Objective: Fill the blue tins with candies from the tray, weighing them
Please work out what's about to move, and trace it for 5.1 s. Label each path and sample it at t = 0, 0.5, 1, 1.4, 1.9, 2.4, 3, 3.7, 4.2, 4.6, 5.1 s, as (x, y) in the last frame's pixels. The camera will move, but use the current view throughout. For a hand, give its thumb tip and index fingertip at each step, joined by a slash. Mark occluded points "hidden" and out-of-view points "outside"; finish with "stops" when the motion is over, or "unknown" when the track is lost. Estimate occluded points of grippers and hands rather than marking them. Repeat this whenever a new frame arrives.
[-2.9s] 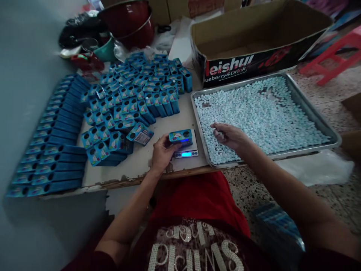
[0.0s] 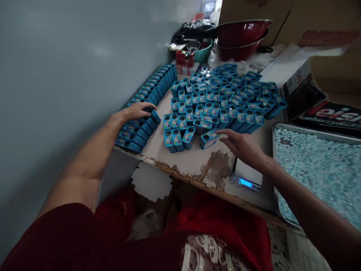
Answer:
blue candy tin: (209, 139) (210, 139) (249, 159) (256, 164) stops
left hand: (154, 113)/(156, 111) (162, 119)/(165, 111) (243, 162)/(245, 156) (250, 168)/(261, 151) (220, 155)/(227, 147) (229, 164)/(239, 148) (228, 166)/(232, 148) (227, 155)/(229, 145) (222, 148)/(223, 142) (220, 155)/(222, 149) (229, 160)/(235, 153)
right hand: (219, 140)/(214, 136) (210, 145)/(210, 142) unknown

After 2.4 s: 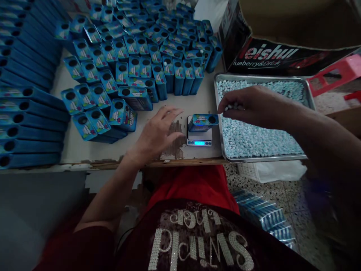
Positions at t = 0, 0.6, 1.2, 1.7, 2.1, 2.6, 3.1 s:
left hand: (180, 132)/(184, 111) (180, 134)/(179, 114) (175, 122)/(174, 111) (169, 117)/(169, 109) (170, 125)/(171, 118) (180, 127)/(183, 118) (174, 127)/(172, 120)
right hand: (222, 112)/(218, 115) (222, 116)/(207, 118) (233, 116)/(234, 112) (207, 103)/(201, 105) (209, 102)/(203, 104) (214, 116)/(209, 116) (226, 117)/(224, 112)

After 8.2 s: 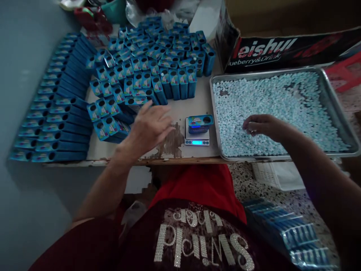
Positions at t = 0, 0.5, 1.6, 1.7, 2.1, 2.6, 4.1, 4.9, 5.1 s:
left hand: (172, 127)/(177, 120) (165, 138)/(171, 119) (164, 138)/(168, 122) (166, 139)/(171, 121) (169, 143)/(177, 124) (181, 136)/(183, 118) (185, 129)/(185, 111) (180, 129)/(184, 111) (179, 128)/(181, 111)
right hand: (243, 126)/(245, 126) (225, 121)/(230, 118) unknown

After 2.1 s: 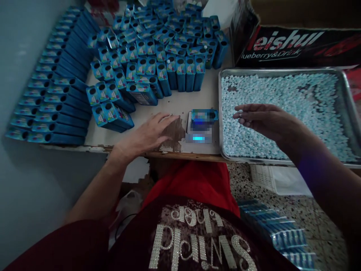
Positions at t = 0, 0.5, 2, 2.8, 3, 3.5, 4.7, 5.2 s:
left hand: (169, 136)/(179, 117) (182, 130)/(187, 111) (187, 122)/(189, 103) (182, 122)/(188, 104) (181, 121)/(185, 103) (181, 118)/(182, 101) (182, 116)/(184, 105) (178, 120)/(181, 109)
right hand: (235, 116)/(235, 110) (214, 108)/(218, 108) (222, 114)/(229, 112) (229, 118)/(229, 116) (234, 136)/(230, 129) (235, 120)/(241, 124) (209, 117)/(207, 117) (209, 116)/(211, 116)

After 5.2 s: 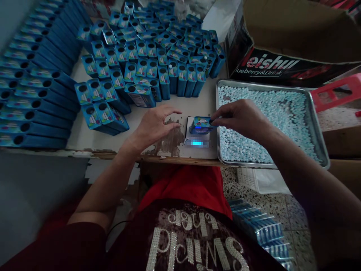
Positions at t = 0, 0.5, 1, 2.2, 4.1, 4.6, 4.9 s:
blue candy tin: (202, 124) (202, 124) (204, 123) (20, 7) hidden hidden hidden
blue candy tin: (92, 117) (92, 117) (92, 117) (92, 117) hidden hidden (151, 131)
blue candy tin: (83, 93) (83, 93) (83, 93) (83, 93) hidden hidden (141, 109)
blue candy tin: (96, 90) (96, 90) (96, 90) (96, 90) hidden hidden (153, 105)
blue candy tin: (109, 90) (109, 90) (109, 90) (109, 90) hidden hidden (165, 104)
blue candy tin: (139, 94) (139, 94) (139, 94) (139, 94) (139, 94) (169, 98) (184, 101)
left hand: (179, 125)/(182, 114) (182, 125)/(185, 108) (198, 129)/(208, 107) (41, 25)/(27, 1) unknown
right hand: (210, 123)/(212, 123) (227, 117)/(232, 116) (242, 122)/(244, 120) (150, 118)/(156, 123) (235, 121)/(241, 112) (234, 120)/(234, 121) (249, 115)/(252, 117)

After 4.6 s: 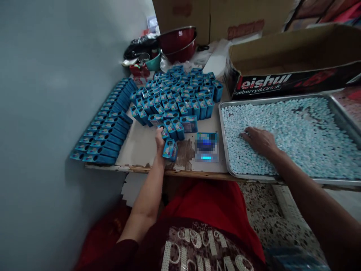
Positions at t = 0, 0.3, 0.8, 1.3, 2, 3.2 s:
blue candy tin: (206, 140) (206, 140) (206, 140) (208, 140) (243, 129) (207, 139)
blue candy tin: (181, 123) (192, 123) stops
right hand: (243, 134)/(245, 135) (257, 127)/(260, 129) (244, 141)/(249, 142) (228, 132)/(231, 132) (250, 133)/(247, 131) (222, 131)/(220, 129)

